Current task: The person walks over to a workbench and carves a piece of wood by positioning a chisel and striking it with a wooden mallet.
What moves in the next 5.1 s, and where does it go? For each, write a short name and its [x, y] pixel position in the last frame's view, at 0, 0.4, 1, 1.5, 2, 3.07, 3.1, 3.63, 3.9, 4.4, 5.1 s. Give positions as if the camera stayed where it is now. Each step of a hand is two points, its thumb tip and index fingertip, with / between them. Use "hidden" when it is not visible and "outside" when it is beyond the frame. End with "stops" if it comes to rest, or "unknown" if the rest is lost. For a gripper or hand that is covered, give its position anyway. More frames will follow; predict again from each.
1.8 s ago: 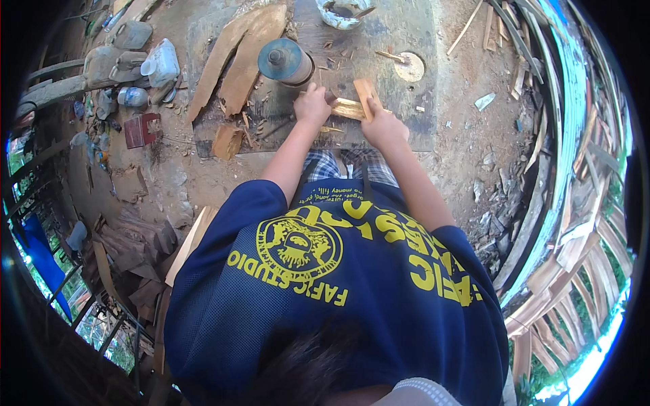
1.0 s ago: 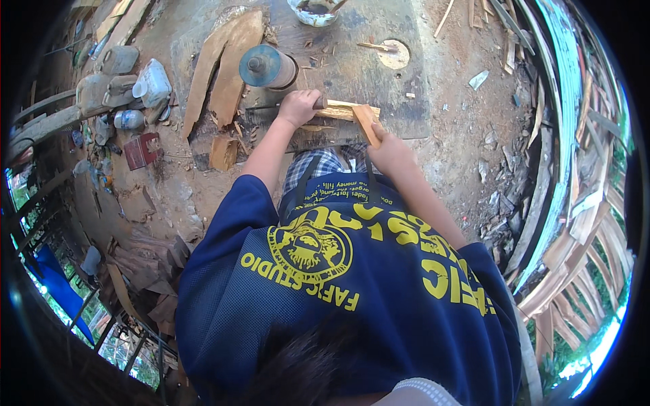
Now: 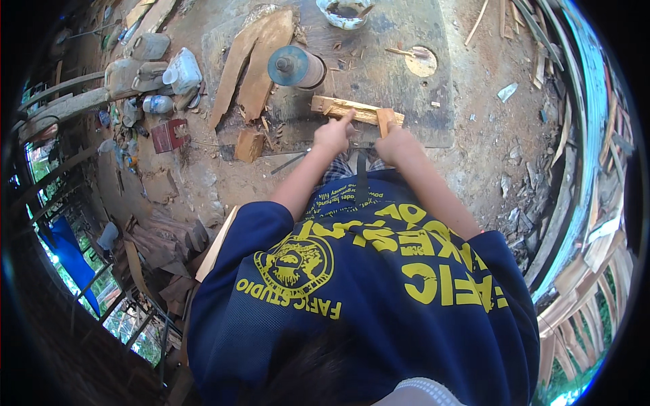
wooden-handled chisel: [305, 155] [303, 156] [332, 98] [326, 104] [313, 118] [300, 140] [293, 136] [257, 110] [264, 105] [268, 105] [286, 97]
wooden block mallet: [386, 123] [380, 121] [376, 124] [363, 126] [359, 129] [361, 128] [361, 127] [364, 122] [361, 124] [360, 126] [356, 121]
left hand: [343, 137]/[349, 107] [343, 133]/[337, 99] [339, 107]/[331, 99] [325, 109]/[324, 103] [315, 127]/[316, 123] [317, 140]/[314, 134] [308, 133]/[305, 127] [270, 98]/[270, 102] [279, 96]/[279, 98] [284, 98]/[283, 100] [300, 92]/[298, 96]
right hand: [385, 141]/[393, 127] [377, 137]/[386, 127] [369, 141]/[382, 127] [359, 142]/[372, 128] [356, 143]/[368, 127] [354, 143]/[371, 128] [355, 143]/[371, 129] [357, 138]/[373, 123] [353, 142]/[371, 124] [353, 145]/[369, 126] [353, 139]/[379, 113]

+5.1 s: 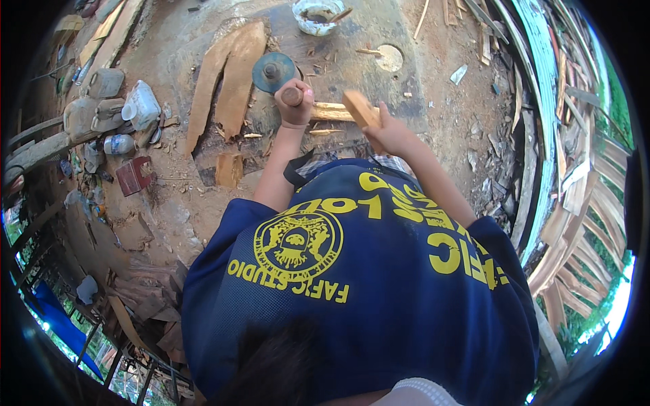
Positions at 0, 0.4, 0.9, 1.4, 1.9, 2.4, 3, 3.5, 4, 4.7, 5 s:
wooden-handled chisel: [292, 96] hidden hidden hidden [292, 93] [288, 117] [284, 106] [399, 121] [389, 139] [389, 131] [390, 131]
wooden block mallet: [364, 114] [305, 103] [320, 81] [295, 64] [349, 63] [385, 125] [384, 128] [392, 143] [378, 114] [384, 107] [382, 104]
left hand: [308, 90]/[305, 94] [311, 86]/[310, 81] [335, 78]/[329, 73] [331, 80]/[321, 75] [309, 88]/[307, 89] [271, 111]/[275, 114] [299, 93]/[297, 96] [400, 124]/[398, 115] [389, 141]/[388, 131] [390, 133]/[388, 123] [391, 132]/[389, 122]
right hand: [365, 130]/[381, 104] [323, 144]/[339, 112] [339, 111]/[359, 92] [324, 103]/[343, 82] [358, 106]/[368, 98] [387, 142]/[401, 143] [385, 147]/[400, 144] [384, 149]/[399, 143] [382, 151]/[395, 147] [381, 141]/[396, 139] [381, 142]/[394, 138]

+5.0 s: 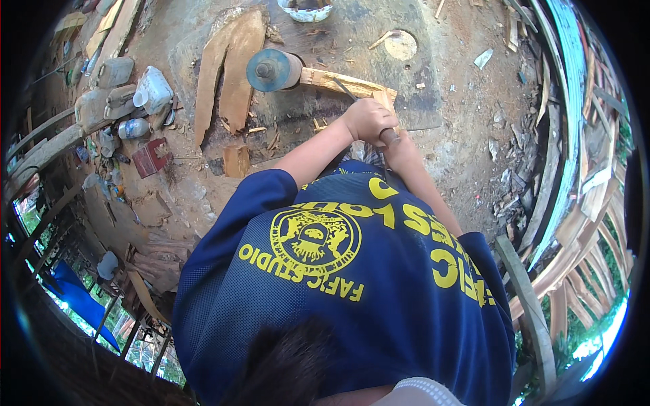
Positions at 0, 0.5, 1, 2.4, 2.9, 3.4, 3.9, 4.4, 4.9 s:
wooden-handled chisel: [387, 135] [410, 111] [416, 102] [425, 86] [417, 84] [410, 96] [407, 104] [395, 119] [294, 133]
wooden block mallet: [384, 101] [389, 132] [391, 126] [436, 105] [436, 105] [463, 108] [451, 127] [458, 144] [397, 102]
left hand: [388, 136]/[386, 126] [409, 116]/[407, 107] [416, 106]/[413, 98] [424, 87]/[421, 81] [416, 83]/[415, 78] [408, 96]/[404, 89] [404, 104]/[405, 98] [395, 123]/[399, 111] [318, 125]/[315, 124]
right hand: [381, 143]/[396, 137] [387, 137]/[401, 130] [388, 138]/[405, 132] [461, 115]/[457, 117] [468, 117]/[465, 123] [476, 108]/[469, 114] [461, 128]/[449, 134] [465, 141]/[455, 143] [388, 129]/[409, 125]

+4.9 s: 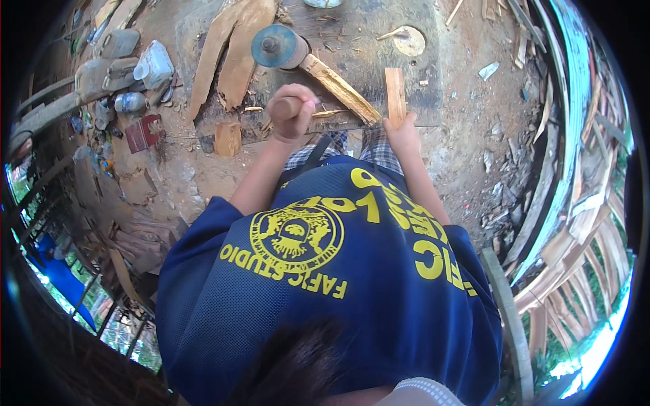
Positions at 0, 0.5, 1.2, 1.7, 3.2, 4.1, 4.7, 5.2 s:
wooden-handled chisel: [285, 108] [291, 136] [297, 134] [278, 162] [246, 151] [289, 84] [296, 70] [306, 64]
wooden block mallet: [396, 97] [389, 80] [390, 101] stops
grooved wood workpiece: [340, 89] [340, 89] [340, 89] [340, 89] [341, 94] [347, 104] stops
left hand: [312, 102]/[310, 101] [322, 124]/[315, 88] [320, 122]/[320, 89] [283, 170]/[281, 159] [268, 132]/[261, 135] [310, 77]/[304, 79] [317, 72]/[312, 70] [326, 71]/[320, 69]
right hand: [384, 121]/[407, 120] [360, 92]/[370, 81] [332, 82]/[328, 77] [335, 79]/[339, 76] [360, 122]/[365, 102] [388, 116]/[398, 104] stops

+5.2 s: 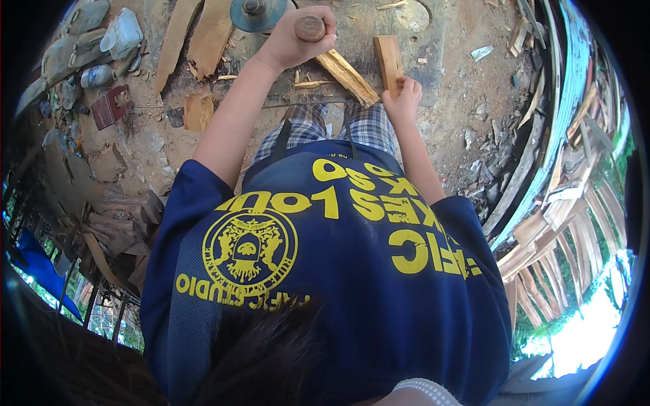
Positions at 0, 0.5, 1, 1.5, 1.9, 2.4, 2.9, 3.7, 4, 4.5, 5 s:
wooden-handled chisel: [310, 28] [316, 18] [329, 28] [336, 26] [332, 26] [315, 22] [316, 108] [259, 95] [269, 96] [265, 96] [292, 71]
wooden block mallet: [389, 65] [394, 37] [351, 20] [381, 27] [382, 31] [383, 35] [399, 91] [380, 79] stops
left hand: [333, 38]/[328, 36] [339, 32]/[334, 30] [347, 37]/[350, 28] [353, 40]/[360, 27] [343, 43]/[347, 33] [329, 31]/[326, 26] [331, 88]/[327, 88] [280, 77]/[270, 80] [296, 77]/[282, 81] [289, 76]/[275, 79] [319, 50]/[305, 54]
right hand: [389, 93]/[400, 79] [388, 66]/[411, 56] [352, 63]/[381, 34] [345, 36]/[371, 7] [337, 19]/[364, 6] [339, 3]/outside [386, 109]/[402, 112] [369, 99]/[381, 101] [370, 95]/[384, 100] stops

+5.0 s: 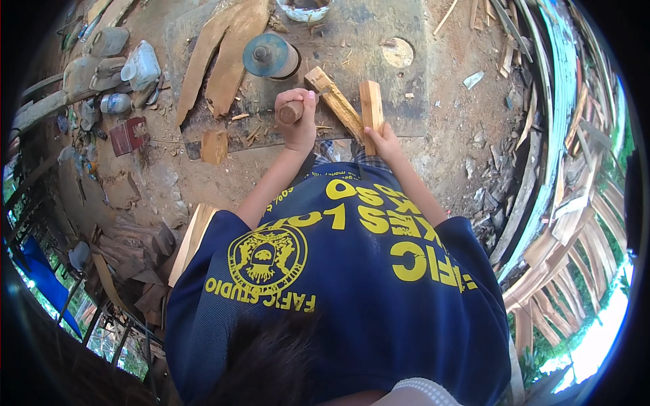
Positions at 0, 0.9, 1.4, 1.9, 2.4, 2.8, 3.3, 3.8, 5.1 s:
wooden-handled chisel: [291, 112] [329, 86] [327, 72] [368, 70] [396, 62] [401, 60] [393, 66] [291, 64] [367, 137]
wooden block mallet: [372, 115] [368, 104] [352, 122] [370, 115] [383, 112] [387, 109] [417, 106] [424, 107] [411, 125]
grooved wood workpiece: [337, 104] [340, 88] stops
left hand: [313, 94]/[301, 97] [351, 73]/[339, 72] [353, 61]/[341, 60] [390, 64]/[383, 61] [413, 56]/[404, 54] [415, 55]/[409, 52] [406, 59]/[400, 57] [318, 50]/[311, 55] [373, 143]/[376, 135]
right hand: [367, 128]/[378, 131] [377, 131]/[380, 100] [374, 135]/[368, 105] [387, 133]/[385, 101] [396, 130]/[391, 99] [398, 128]/[394, 100] [419, 133]/[427, 117] [419, 124]/[429, 124] [406, 151]/[413, 148]

